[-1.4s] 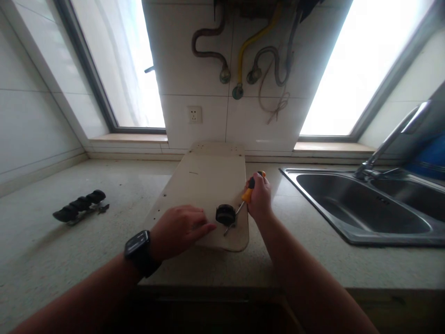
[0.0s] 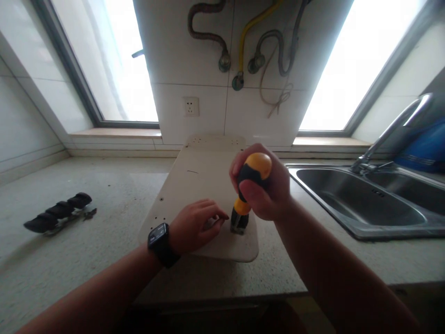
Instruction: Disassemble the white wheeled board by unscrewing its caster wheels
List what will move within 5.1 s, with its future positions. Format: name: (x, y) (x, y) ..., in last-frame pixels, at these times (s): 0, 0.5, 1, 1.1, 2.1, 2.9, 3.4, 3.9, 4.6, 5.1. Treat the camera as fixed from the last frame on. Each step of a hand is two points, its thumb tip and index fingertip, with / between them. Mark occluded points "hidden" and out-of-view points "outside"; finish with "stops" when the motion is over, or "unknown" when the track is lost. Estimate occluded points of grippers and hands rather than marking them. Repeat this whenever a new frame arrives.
orange and black screwdriver: (248, 190) (232, 193) (231, 206) (235, 207) (237, 216) (242, 223) (247, 214) (247, 239) (245, 227) (255, 216)
right hand: (236, 186)/(238, 175) (218, 204)/(219, 187) (224, 226)/(218, 212) (232, 224)/(221, 214) (209, 229)/(243, 220) (216, 243)/(237, 220) (227, 224)/(244, 203) (249, 262)/(231, 238) (244, 246)/(230, 211) (235, 222)/(246, 193)

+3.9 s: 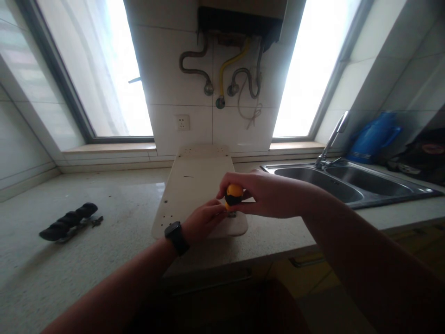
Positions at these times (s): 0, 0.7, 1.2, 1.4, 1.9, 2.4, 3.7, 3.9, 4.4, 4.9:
orange and black screwdriver: (233, 198) (231, 191) (236, 187) (237, 186) (240, 188) (237, 185) (235, 188) (235, 189) (232, 191) (231, 190)
left hand: (227, 214)/(233, 214) (230, 211)/(233, 212) (227, 212)/(233, 207) (226, 212)/(232, 206) (225, 214)/(232, 206) (225, 214)/(233, 204) (225, 215)/(232, 206) (225, 214)/(232, 206) (228, 210)/(233, 213) (226, 210)/(231, 211)
right hand: (235, 209)/(224, 199) (231, 201)/(222, 183) (226, 192)/(230, 175) (235, 192)/(232, 171) (230, 183)/(231, 165) (231, 178)/(233, 171) (226, 183)/(233, 175) (232, 186)/(229, 176) (222, 189)/(224, 182) (233, 192)/(222, 179)

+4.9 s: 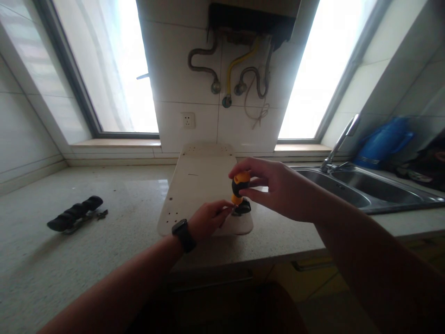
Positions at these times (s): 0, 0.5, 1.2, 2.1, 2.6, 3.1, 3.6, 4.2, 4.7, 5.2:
orange and black screwdriver: (238, 190) (236, 192) (243, 187) (243, 186) (243, 188) (234, 189) (233, 188) (250, 184) (249, 187) (245, 191)
black caster wheel: (243, 208) (243, 208) (243, 208) (243, 208) (243, 208) (247, 208) (246, 202) (263, 213) stops
left hand: (231, 210)/(235, 211) (232, 211)/(234, 211) (234, 209)/(242, 205) (240, 207)/(237, 209) (241, 206)/(236, 206) (240, 206)/(236, 206) (241, 206)/(236, 205) (240, 207)/(240, 203) (241, 207)/(237, 209) (241, 207)/(236, 206)
right hand: (241, 192)/(230, 179) (229, 196)/(228, 186) (246, 190)/(235, 175) (238, 194)/(238, 179) (241, 194)/(232, 179) (246, 216)/(244, 195) (252, 198)/(243, 187) (245, 186)/(247, 169) (241, 194)/(240, 176) (237, 199)/(238, 187)

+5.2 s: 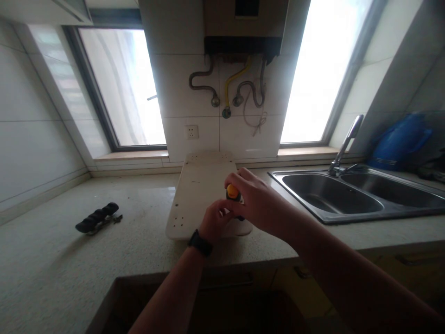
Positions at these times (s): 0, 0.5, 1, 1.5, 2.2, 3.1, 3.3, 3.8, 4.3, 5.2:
orange and black screwdriver: (232, 195) (236, 190) (226, 194) (232, 191) (264, 183) (264, 190) (277, 188) (272, 239) (271, 242) (269, 243)
black caster wheel: (241, 217) (241, 217) (241, 217) (241, 217) (241, 217) (241, 217) (241, 217) (240, 213) (236, 212) (231, 212)
small metal screw: hidden hidden hidden hidden (223, 204) (224, 203) (225, 205) (224, 206) (203, 203) hidden
left hand: (237, 211)/(233, 210) (235, 213)/(237, 213) (235, 209)/(230, 212) (235, 213)/(231, 210) (219, 202)/(226, 215) (223, 204)/(226, 212) (223, 204)/(225, 213) (223, 204)/(226, 213) (202, 205)/(202, 211) (114, 221)/(111, 222)
right hand: (225, 202)/(227, 191) (229, 199)/(226, 184) (222, 205)/(223, 191) (234, 200)/(223, 178) (279, 171)/(284, 165) (277, 183)/(282, 179) (292, 182)/(296, 175) (244, 210)/(248, 210) (242, 213)/(244, 212) (242, 214)/(243, 212)

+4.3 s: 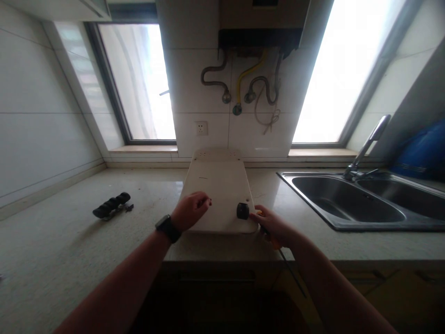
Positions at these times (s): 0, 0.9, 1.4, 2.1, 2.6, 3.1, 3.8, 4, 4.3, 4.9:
orange and black screwdriver: (276, 244) (274, 244) (274, 246) (278, 254) (289, 265) (288, 249) (343, 199) (332, 180) (293, 173) (275, 174)
black caster wheel: (243, 211) (241, 211) (241, 211) (241, 216) (245, 218) (248, 212) (251, 206) (248, 203) (248, 200) (250, 197)
left hand: (208, 202)/(208, 207) (126, 210)/(123, 211) (123, 212)/(122, 210) (176, 218)/(171, 231) (167, 224)/(166, 237) (167, 228)/(165, 232) (253, 218)/(243, 199) (239, 212)/(237, 196) (236, 204)/(239, 193) (244, 202)/(249, 197)
right hand: (248, 212)/(250, 211) (248, 213)/(249, 212) (248, 215)/(249, 218) (248, 221)/(251, 229) (253, 226)/(257, 237) (260, 221)/(260, 228) (354, 173)/(358, 160) (344, 158)/(356, 142) (299, 155)/(306, 142) (275, 161)/(278, 150)

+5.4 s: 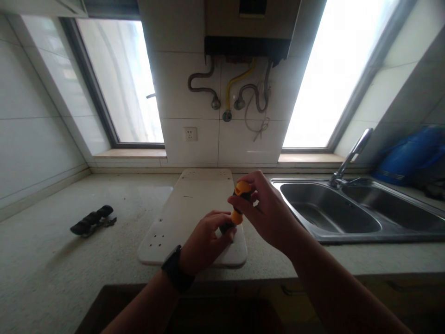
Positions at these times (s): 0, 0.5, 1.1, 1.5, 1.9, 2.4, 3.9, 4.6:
black caster wheel: (227, 227) (226, 237) stops
left hand: (234, 230)/(241, 226) (236, 235)/(241, 229) (237, 226)/(241, 229) (241, 230)/(247, 224) (241, 227)/(249, 223) (240, 225)/(243, 223) (239, 231)/(245, 228) (242, 229)/(238, 229)
right hand: (229, 199)/(241, 191) (231, 199)/(251, 195) (229, 198)/(246, 192) (229, 201)/(232, 189) (238, 196)/(232, 176) (230, 189)/(231, 172) (239, 203)/(231, 180) (231, 195)/(232, 177)

